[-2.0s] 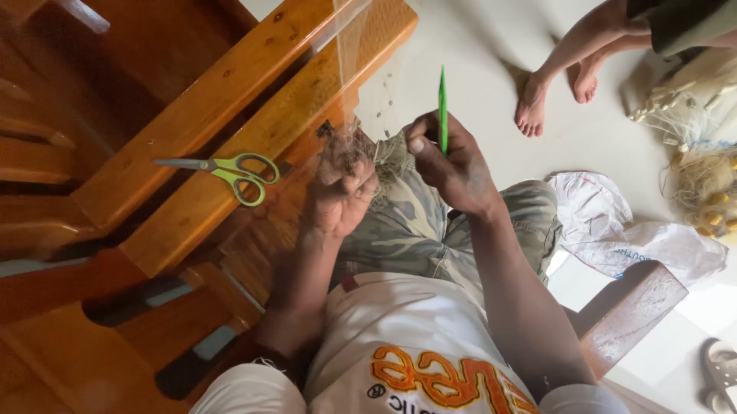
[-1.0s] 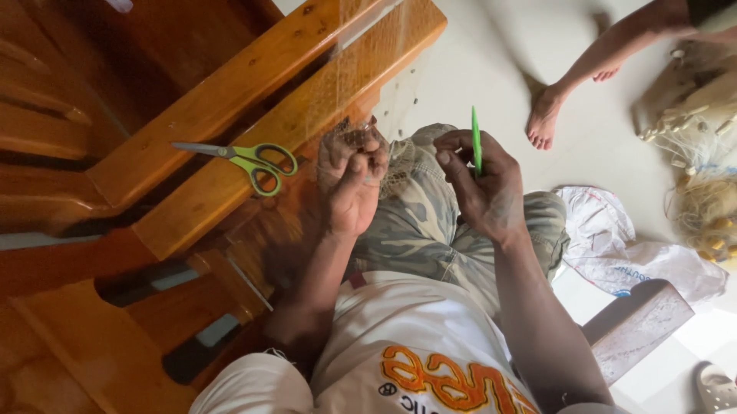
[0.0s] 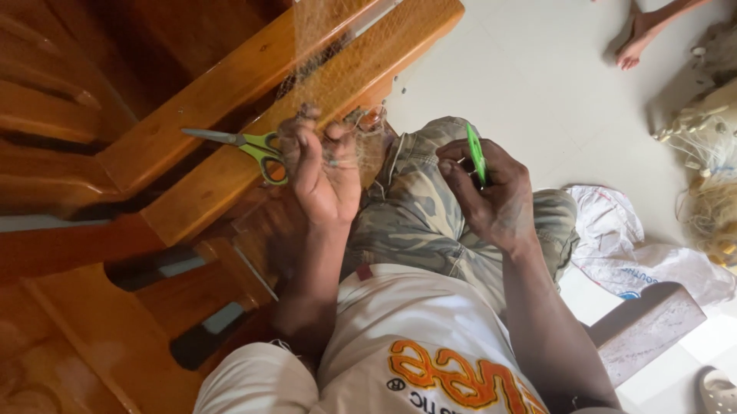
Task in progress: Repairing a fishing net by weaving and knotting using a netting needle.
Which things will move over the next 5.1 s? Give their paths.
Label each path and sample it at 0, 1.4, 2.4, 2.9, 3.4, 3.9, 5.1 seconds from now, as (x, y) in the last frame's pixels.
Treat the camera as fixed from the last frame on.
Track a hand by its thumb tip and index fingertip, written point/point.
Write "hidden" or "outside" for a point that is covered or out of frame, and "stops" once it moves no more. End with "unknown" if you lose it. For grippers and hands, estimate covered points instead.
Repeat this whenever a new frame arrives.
green netting needle: (477, 155) (474, 168) (494, 176) (500, 177) (500, 179) (494, 182) (504, 178)
fine translucent fishing net: (334, 115) (390, 137) (393, 147) (393, 151) (397, 153) (397, 153) (428, 151)
left hand: (305, 135)/(304, 132) (377, 157)/(389, 162) (428, 179)/(401, 179) (431, 180)/(404, 178) (432, 179)/(406, 181) (426, 175)/(407, 178) (458, 213)/(452, 147)
right hand: (444, 162)/(441, 162) (448, 168)/(448, 165) (449, 169)/(445, 166) (445, 170)/(446, 167) (444, 172)/(447, 170) (445, 178)/(444, 178) (522, 143)/(521, 155)

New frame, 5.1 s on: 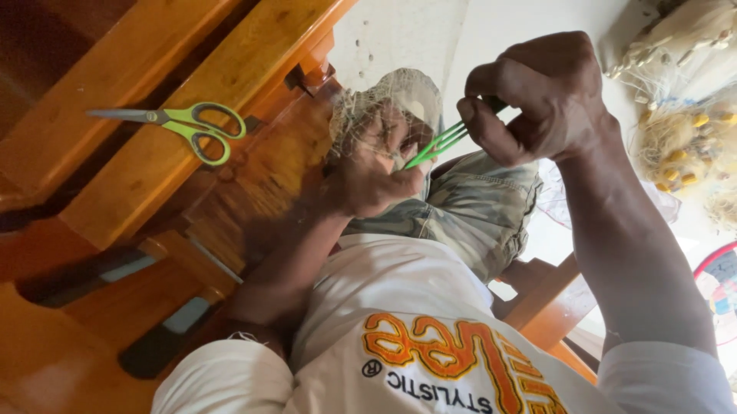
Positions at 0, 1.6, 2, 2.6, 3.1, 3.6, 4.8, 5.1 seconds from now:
green netting needle: (458, 130) (415, 105) (397, 200) (405, 231) (410, 151) (396, 164) (475, 179) (464, 183)
fine translucent fishing net: (378, 109) (365, 87) (361, 86) (340, 82) (346, 83) (344, 84) (330, 88) (331, 86)
left hand: (418, 174)/(403, 103) (408, 126)/(384, 120) (402, 117)/(376, 114) (370, 95)/(342, 104) (358, 114)/(338, 107) (351, 116)/(335, 103) (375, 105)/(337, 117) (374, 106)/(337, 116)
right hand: (473, 88)/(474, 102) (386, 207)/(380, 199) (372, 237)/(371, 247) (409, 235)/(391, 216) (422, 161)/(412, 146) (409, 170)/(399, 158) (458, 189)/(454, 199) (457, 192)/(463, 209)

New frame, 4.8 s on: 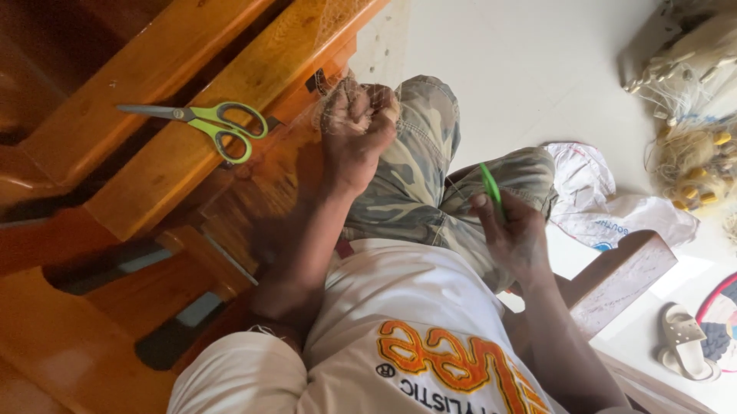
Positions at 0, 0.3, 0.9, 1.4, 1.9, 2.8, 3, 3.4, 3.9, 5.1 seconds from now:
green netting needle: (492, 190) (479, 193) (516, 190) (484, 312) (498, 95) (427, 164) (442, 238) (445, 146) (548, 199) (439, 115)
fine translucent fishing net: (355, 94) (355, 92) (345, 87) (339, 94) (340, 101) (391, 107) (385, 99) (357, 99) stops
left hand: (398, 112)/(360, 123) (396, 113)/(359, 121) (368, 111)/(356, 91) (369, 126)/(337, 115) (341, 177)/(346, 128) (356, 187)/(410, 132) (367, 176)/(393, 130) (406, 133)/(367, 128) (405, 120)/(363, 127) (374, 124)/(376, 124)
right hand: (474, 199)/(469, 208) (471, 202)/(477, 218) (494, 199)/(489, 215) (476, 325)/(452, 288) (452, 103)/(456, 82) (425, 184)/(424, 139) (438, 149)/(432, 114) (441, 167)/(438, 159) (486, 208)/(465, 194) (448, 107)/(453, 102)

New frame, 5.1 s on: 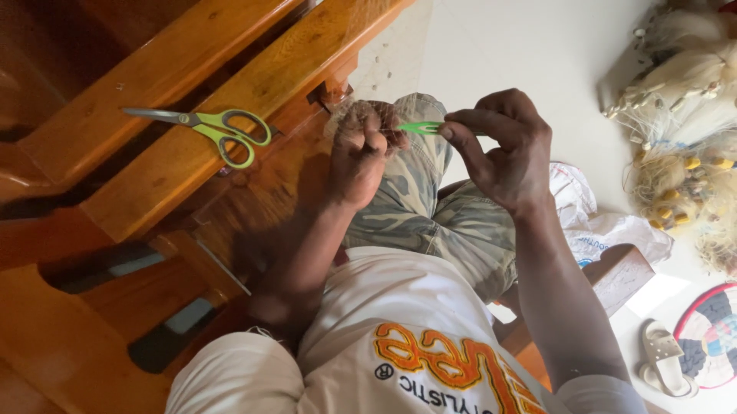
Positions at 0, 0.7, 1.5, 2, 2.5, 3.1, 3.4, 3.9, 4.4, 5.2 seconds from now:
green netting needle: (435, 128) (410, 173) (448, 251) (493, 332) (592, 295) (423, 139) (426, 131) (459, 101) (479, 187) (423, 126)
fine translucent fishing net: (359, 109) (390, 115) (364, 107) (365, 109) (359, 104) (366, 105) (369, 106) (393, 122) (356, 102) (351, 102)
left hand: (375, 134)/(376, 134) (386, 150)/(396, 150) (400, 139)/(371, 144) (397, 140)/(388, 127) (392, 118)/(357, 139) (372, 132)/(364, 135) (387, 135)/(377, 137) (448, 147)/(420, 154) (365, 120)/(344, 125) (355, 146)/(341, 129)
right hand: (444, 121)/(449, 116) (418, 191)/(422, 170) (427, 258)/(405, 237) (460, 324)/(436, 302) (628, 233)/(585, 274) (433, 155)/(429, 135) (439, 142)/(431, 132) (455, 117)/(467, 97) (468, 207)/(474, 173) (436, 131)/(436, 112)

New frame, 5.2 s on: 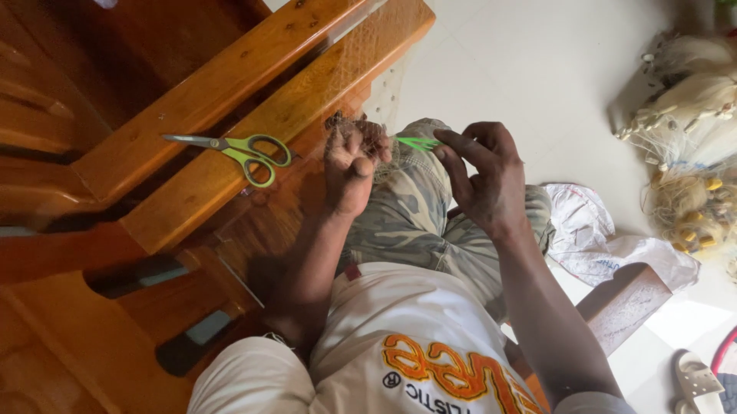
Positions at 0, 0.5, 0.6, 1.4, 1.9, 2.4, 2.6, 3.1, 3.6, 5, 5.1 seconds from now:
green netting needle: (428, 145) (421, 151) (417, 162) (455, 230) (395, 248) (394, 244) (410, 252) (436, 239) (511, 255) (460, 132) (457, 134)
fine translucent fishing net: (363, 124) (367, 128) (371, 130) (360, 130) (369, 127) (377, 128) (369, 127) (353, 122) (340, 129) (360, 130) (362, 130)
left hand: (366, 164)/(354, 149) (354, 146)/(368, 148) (366, 147)/(382, 153) (367, 142)/(357, 157) (375, 150)/(369, 163) (384, 159)/(374, 170) (389, 159)/(368, 169) (369, 136)/(370, 128) (331, 151)/(336, 164) (364, 136)/(359, 147) (366, 138)/(361, 149)
right hand: (440, 150)/(440, 133) (424, 163)/(429, 129) (418, 184)/(436, 117) (450, 240)/(449, 220) (406, 249)/(392, 234) (409, 249)/(391, 233) (416, 255)/(403, 241) (440, 236)/(422, 225) (485, 255)/(473, 246) (438, 136)/(437, 122) (438, 136)/(437, 124)

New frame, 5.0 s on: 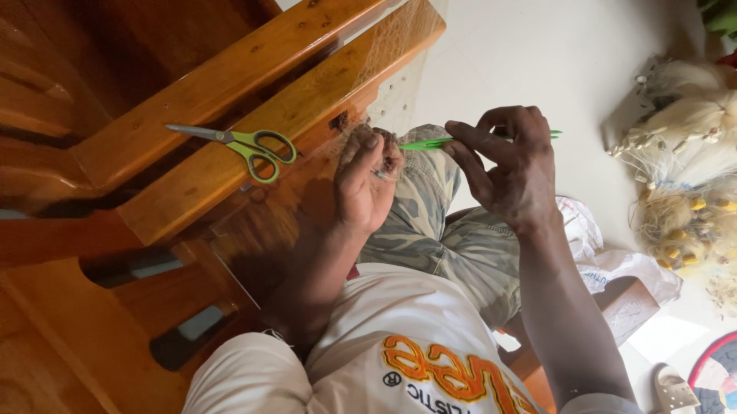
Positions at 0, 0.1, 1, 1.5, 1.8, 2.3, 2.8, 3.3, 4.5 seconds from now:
green netting needle: (472, 140) (469, 141) (714, 141) (506, 227) (460, 299) (532, 179) (517, 111) (477, 151) (518, 198)
fine translucent fishing net: (373, 132) (374, 132) (376, 127) (366, 135) (367, 133) (375, 136) (384, 135) (401, 139) (381, 131)
left hand: (376, 138)/(370, 149) (378, 140)/(372, 151) (385, 139)/(382, 143) (371, 142)/(373, 150) (391, 137)/(376, 157) (361, 138)/(379, 128) (392, 160)/(409, 154) (413, 157)/(403, 177) (358, 132)/(388, 138)
right hand: (450, 142)/(450, 129) (450, 142)/(450, 131) (735, 141)/(675, 140) (504, 237)/(500, 219) (466, 294)/(448, 281) (531, 208)/(530, 148) (449, 129)/(468, 127) (431, 196)/(429, 161) (505, 220)/(509, 193)

